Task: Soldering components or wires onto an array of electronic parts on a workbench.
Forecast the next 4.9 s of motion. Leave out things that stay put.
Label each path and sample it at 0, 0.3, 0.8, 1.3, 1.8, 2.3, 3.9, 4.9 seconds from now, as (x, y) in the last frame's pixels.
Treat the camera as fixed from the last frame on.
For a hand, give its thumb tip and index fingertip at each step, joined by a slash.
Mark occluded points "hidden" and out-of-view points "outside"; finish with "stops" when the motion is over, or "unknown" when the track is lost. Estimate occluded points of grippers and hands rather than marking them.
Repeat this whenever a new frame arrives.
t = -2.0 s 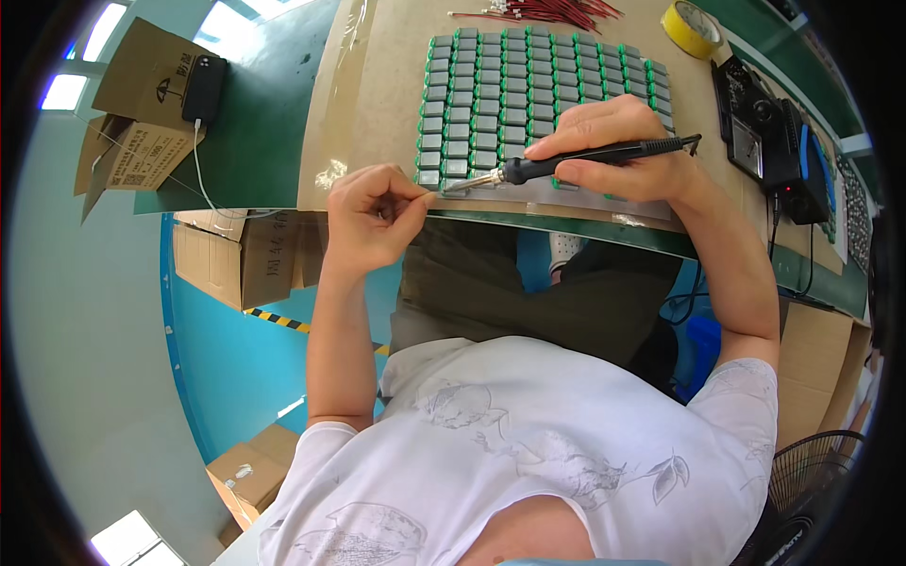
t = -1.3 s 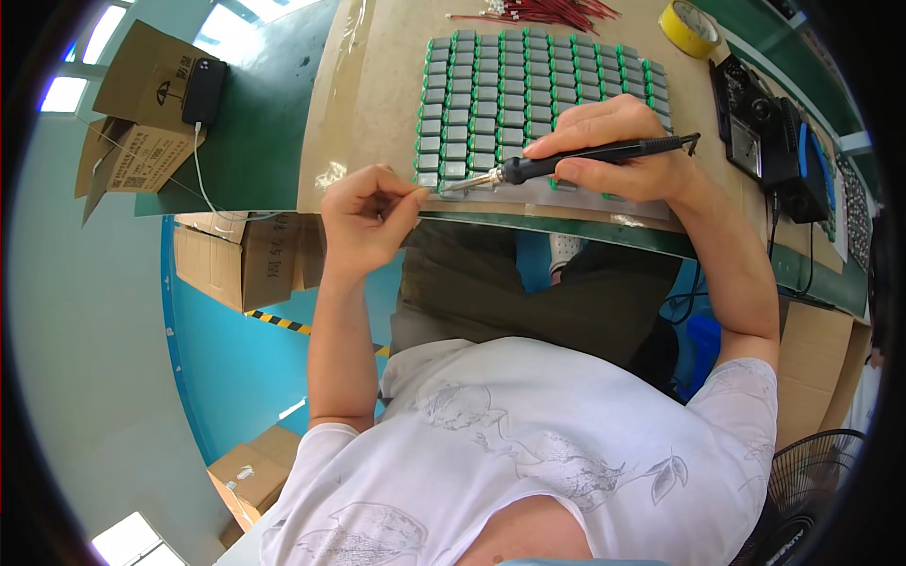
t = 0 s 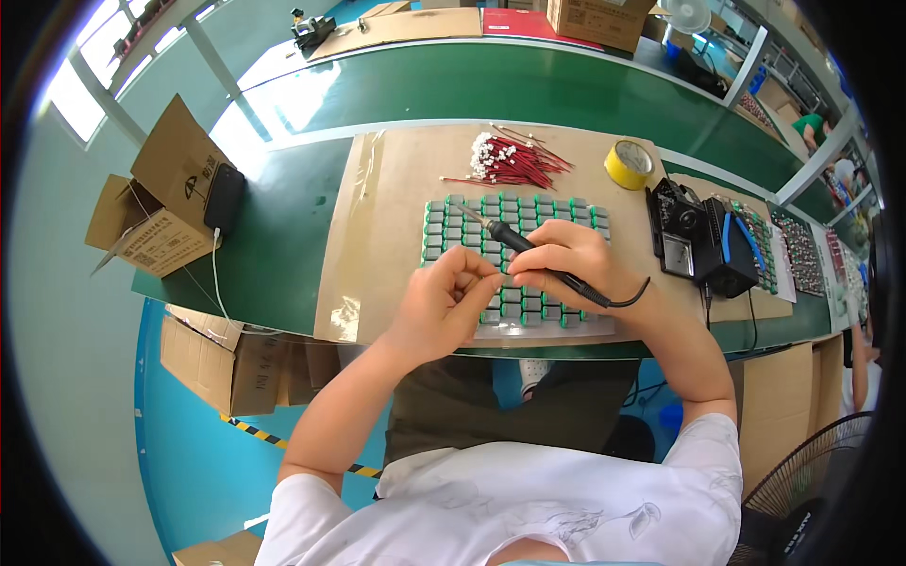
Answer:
black soldering iron: (534, 253) (539, 222) (569, 177) (547, 207) (543, 210) (543, 209) (543, 213) hidden
thin silver solder wire: (505, 275) (492, 249) (441, 183) (444, 201) (444, 204) (445, 205) (447, 211) (449, 214)
left hand: (497, 286)/(485, 285) (478, 249)/(470, 251) (433, 184)/(427, 186) (428, 204)/(425, 205) (432, 206)/(425, 209) (432, 208)/(426, 210) (435, 212)/(428, 213) (437, 216)/(432, 215)
right hand: (520, 288)/(517, 268) (529, 247)/(526, 232) (576, 173)/(555, 160) (552, 206)/(535, 192) (548, 210)/(533, 196) stops

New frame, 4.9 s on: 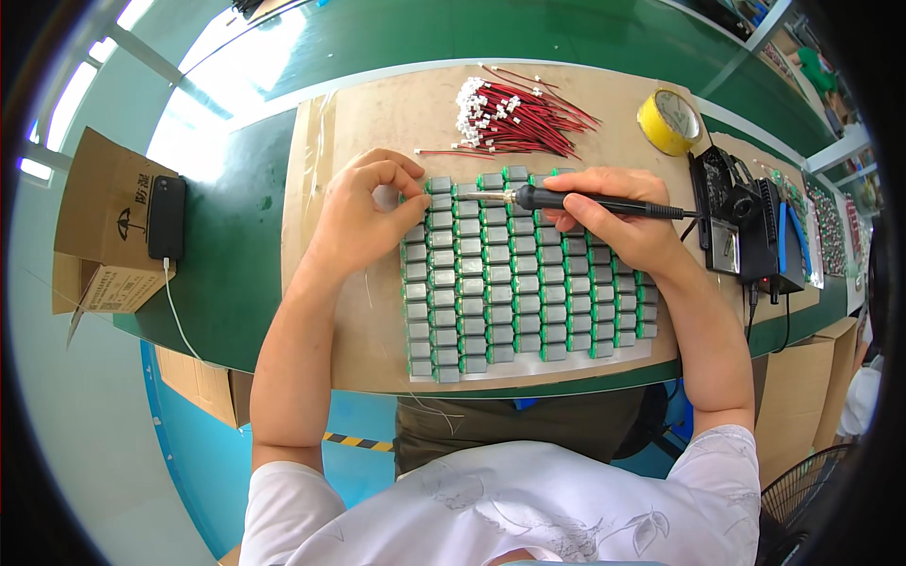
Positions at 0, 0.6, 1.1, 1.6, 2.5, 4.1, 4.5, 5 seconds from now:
thin silver solder wire: (435, 197) (435, 197) hidden hidden (440, 203) (444, 204) (444, 208) (446, 213)

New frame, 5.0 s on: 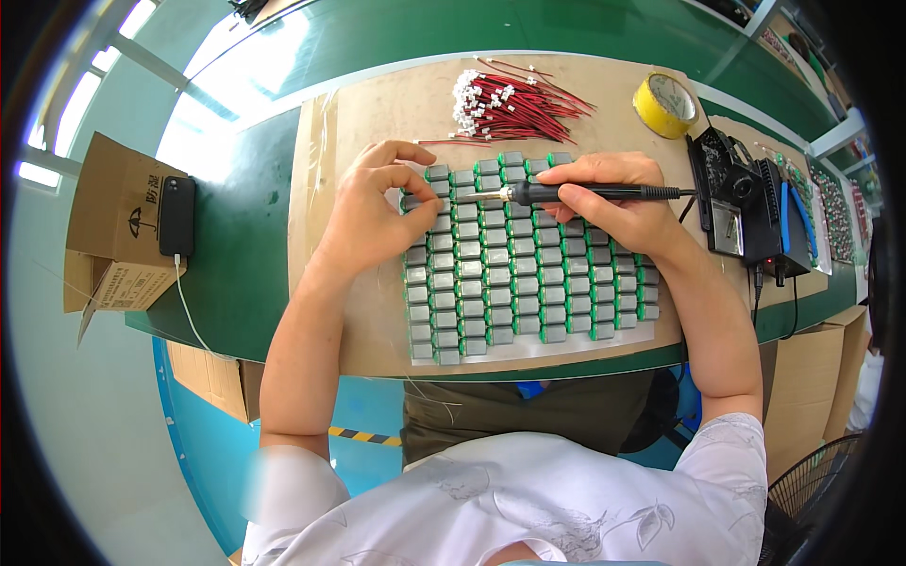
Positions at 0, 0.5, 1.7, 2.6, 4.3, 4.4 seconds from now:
black soldering iron: hidden hidden (577, 183) (563, 197) stops
thin silver solder wire: (446, 201) (449, 201) (414, 185) (433, 197) hidden (442, 199)
left hand: (428, 204)/(422, 204) (431, 205)/(428, 203) (404, 185)/(398, 191) (424, 200)/(414, 201) unknown

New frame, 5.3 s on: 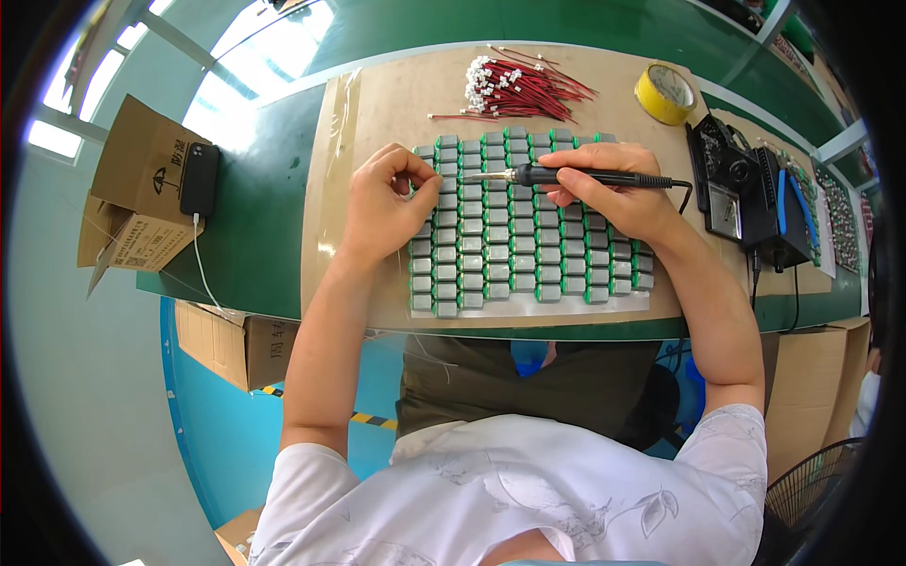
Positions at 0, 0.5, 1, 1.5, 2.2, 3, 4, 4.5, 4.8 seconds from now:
thin silver solder wire: (444, 177) (449, 180) (450, 179) (411, 147) (439, 184) (444, 186) (423, 173) (443, 194) (447, 194)
left hand: (432, 183)/(426, 181) (433, 185)/(427, 184) (436, 184)/(430, 184) (410, 152)/(401, 163) (428, 188)/(422, 187) (433, 192)/(430, 188) (410, 176)/(406, 185) (432, 197)/(426, 197) (436, 198)/(432, 197)

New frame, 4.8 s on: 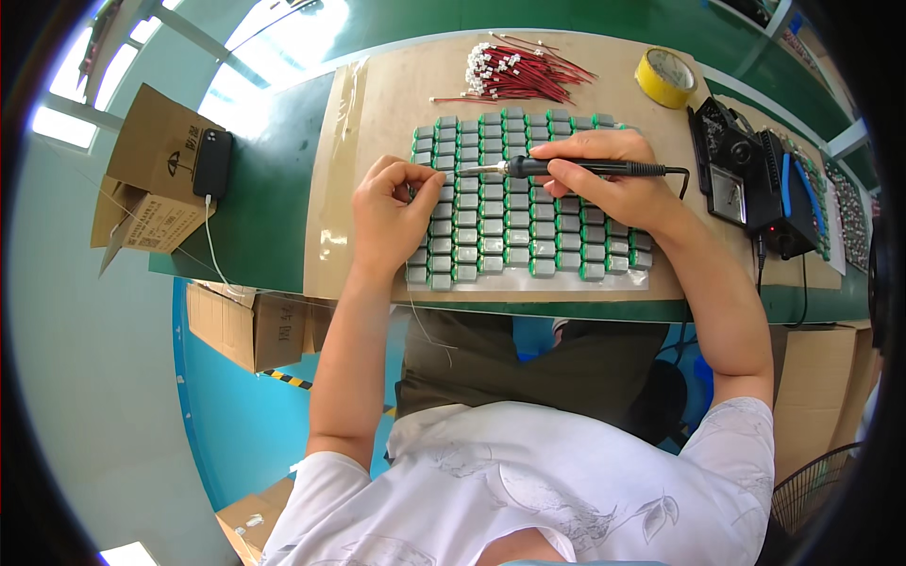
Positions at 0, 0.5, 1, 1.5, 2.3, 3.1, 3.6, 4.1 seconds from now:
black soldering iron: (559, 168) (559, 168) (561, 169) (560, 165) (535, 179) (537, 165) (551, 170) (557, 180)
thin silver solder wire: (447, 174) (451, 175) (454, 175) (465, 183) (487, 201) (250, 289) (280, 326) (303, 350)
left hand: (437, 178)/(432, 177) (441, 179)/(436, 176) (443, 180)/(439, 174) (386, 170)/(380, 191) (468, 204)/(465, 207) (176, 235)/(143, 281) (200, 282)/(201, 265) (282, 365)/(290, 356)

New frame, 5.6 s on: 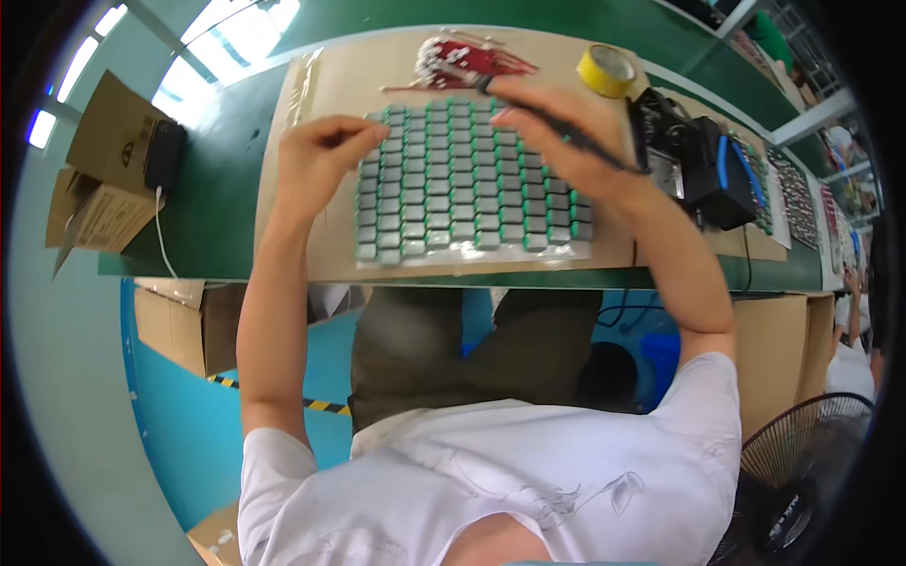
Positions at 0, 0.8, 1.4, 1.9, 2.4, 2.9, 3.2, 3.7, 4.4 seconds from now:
black soldering iron: (535, 110) (511, 156) (508, 161) (506, 161) (508, 162) (507, 163) (516, 164) (515, 164) (508, 168)
thin silver solder wire: (392, 129) (389, 155) (390, 159) (391, 160) (394, 158) (394, 159) (385, 151) (349, 163) (378, 167)
left hand: (378, 136)/(377, 134) (376, 158)/(371, 160) (377, 161)/(372, 161) (378, 163)/(371, 161) (379, 160)/(373, 160) (381, 162)/(373, 160) (374, 155)/(366, 151) (334, 161)/(332, 168) (368, 171)/(363, 174)
right hand: (512, 121)/(494, 84) (517, 160)/(494, 142) (511, 165)/(489, 145) (509, 166)/(486, 145) (510, 167)/(487, 147) (508, 168)/(485, 148) (515, 169)/(492, 146) (492, 176)/(482, 146) (509, 171)/(485, 151)

